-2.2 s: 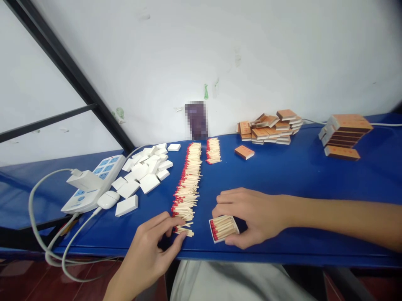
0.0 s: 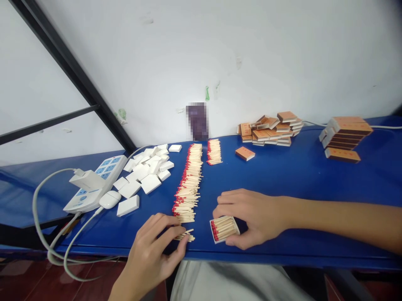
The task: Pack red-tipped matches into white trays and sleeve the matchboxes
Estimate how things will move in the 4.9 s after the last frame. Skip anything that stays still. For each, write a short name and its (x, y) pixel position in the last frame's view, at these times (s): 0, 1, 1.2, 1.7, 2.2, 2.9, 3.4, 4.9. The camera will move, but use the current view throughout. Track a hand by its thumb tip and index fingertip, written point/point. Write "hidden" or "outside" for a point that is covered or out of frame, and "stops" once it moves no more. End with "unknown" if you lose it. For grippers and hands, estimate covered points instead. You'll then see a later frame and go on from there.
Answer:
small bunch of red-tipped matches: (185, 237) (185, 239) (185, 238) (186, 236) (189, 237) (195, 235) (201, 235) (202, 240)
left hand: (183, 233)/(187, 235) (179, 241)/(189, 233) (180, 238)/(190, 235) (182, 238)/(192, 234) (183, 239)/(192, 238) (189, 236)/(193, 237) (194, 235)/(200, 237) (194, 246)/(199, 243)
right hand: (229, 244)/(221, 226) (230, 245)/(221, 226) (228, 244)/(221, 225) (230, 244)/(221, 226) (231, 248)/(220, 225) (231, 246)/(221, 225) (231, 242)/(215, 218) (215, 241)/(214, 237)

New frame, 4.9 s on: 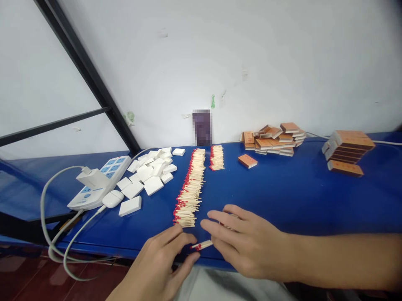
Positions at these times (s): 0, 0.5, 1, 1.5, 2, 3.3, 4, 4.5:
white matchbox tray with matches: hidden (233, 227) (233, 227) (233, 227) (233, 227) (228, 237) (208, 240) (211, 240)
small bunch of red-tipped matches: (203, 245) (204, 244) (204, 249) (207, 250) (235, 228) hidden hidden hidden
left hand: (195, 251)/(200, 248) (193, 246)/(192, 256) (202, 251)/(201, 251) (200, 246)/(202, 253) (226, 228)/(228, 233) (214, 250)/(216, 234) (190, 250)/(190, 231) (197, 254)/(198, 234)
right hand: (216, 246)/(215, 242) (238, 209)/(253, 215) (244, 229)/(253, 234) (246, 224)/(254, 227) (256, 244)/(243, 220) (233, 234)/(240, 233) (225, 222)/(215, 220) (240, 168)/(245, 164)

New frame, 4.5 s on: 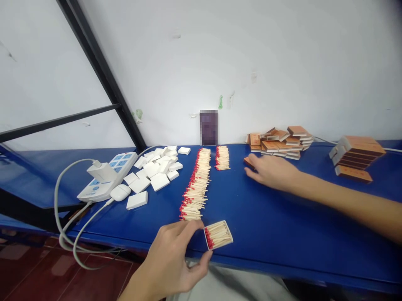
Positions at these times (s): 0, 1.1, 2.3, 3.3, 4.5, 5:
orange matchbox sleeve: (251, 162) (241, 192) (240, 186) stops
left hand: (204, 248)/(205, 228) (185, 226)/(189, 223) (186, 231)/(190, 234) (191, 234)/(197, 233) (193, 234)/(197, 231) (190, 234)/(193, 225)
right hand: (247, 168)/(251, 164) (241, 198)/(247, 195) (234, 243)/(216, 230) (235, 239)/(222, 229) stops

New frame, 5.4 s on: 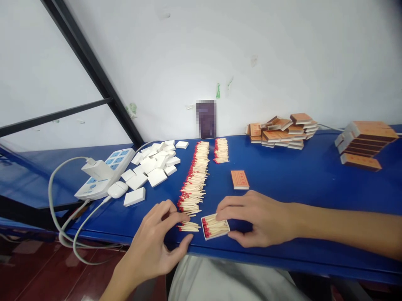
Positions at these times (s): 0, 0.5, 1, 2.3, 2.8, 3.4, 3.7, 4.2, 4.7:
white matchbox tray with matches: (215, 227) (216, 226) (216, 226) (223, 222) (223, 220) (221, 221) (220, 221) stops
small bunch of red-tipped matches: (190, 227) (189, 226) (191, 229) (199, 220) (223, 215) (221, 219) hidden hidden hidden
left hand: (186, 231)/(189, 220) (185, 229)/(190, 219) (186, 230)/(189, 226) (189, 220)/(194, 225) (208, 218)/(208, 222) (212, 225)/(213, 223) (211, 226)/(214, 222) (202, 226)/(211, 220) (208, 230)/(219, 227)
right hand: (233, 234)/(220, 225) (234, 234)/(220, 225) (234, 233)/(221, 225) (241, 229)/(231, 221) (239, 228)/(221, 204) (238, 230)/(224, 218) (236, 230)/(220, 219) (235, 229)/(217, 222) (234, 230)/(217, 225)

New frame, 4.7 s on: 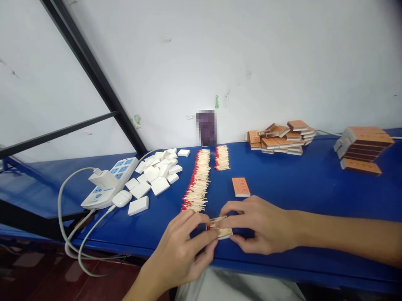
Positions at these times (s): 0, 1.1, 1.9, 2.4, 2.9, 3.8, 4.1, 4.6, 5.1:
orange matchbox sleeve: (241, 186) (241, 186) (241, 186) (241, 186) (241, 186) (251, 203) (242, 229) (236, 231) (226, 242)
left hand: (210, 238)/(221, 235) (211, 238)/(220, 235) (210, 237)/(221, 231) (209, 235)/(218, 229) (203, 231)/(213, 235) (213, 237)/(219, 227) (214, 240)/(219, 231) (222, 250)/(222, 239) (224, 263)/(218, 249)
right hand: (236, 238)/(219, 233) (234, 237)/(224, 229) (234, 235)/(220, 230) (233, 235)/(220, 228) (234, 236)/(219, 231) (254, 212)/(255, 211) (246, 240)/(235, 231) (239, 246)/(226, 234) (224, 253)/(225, 252)

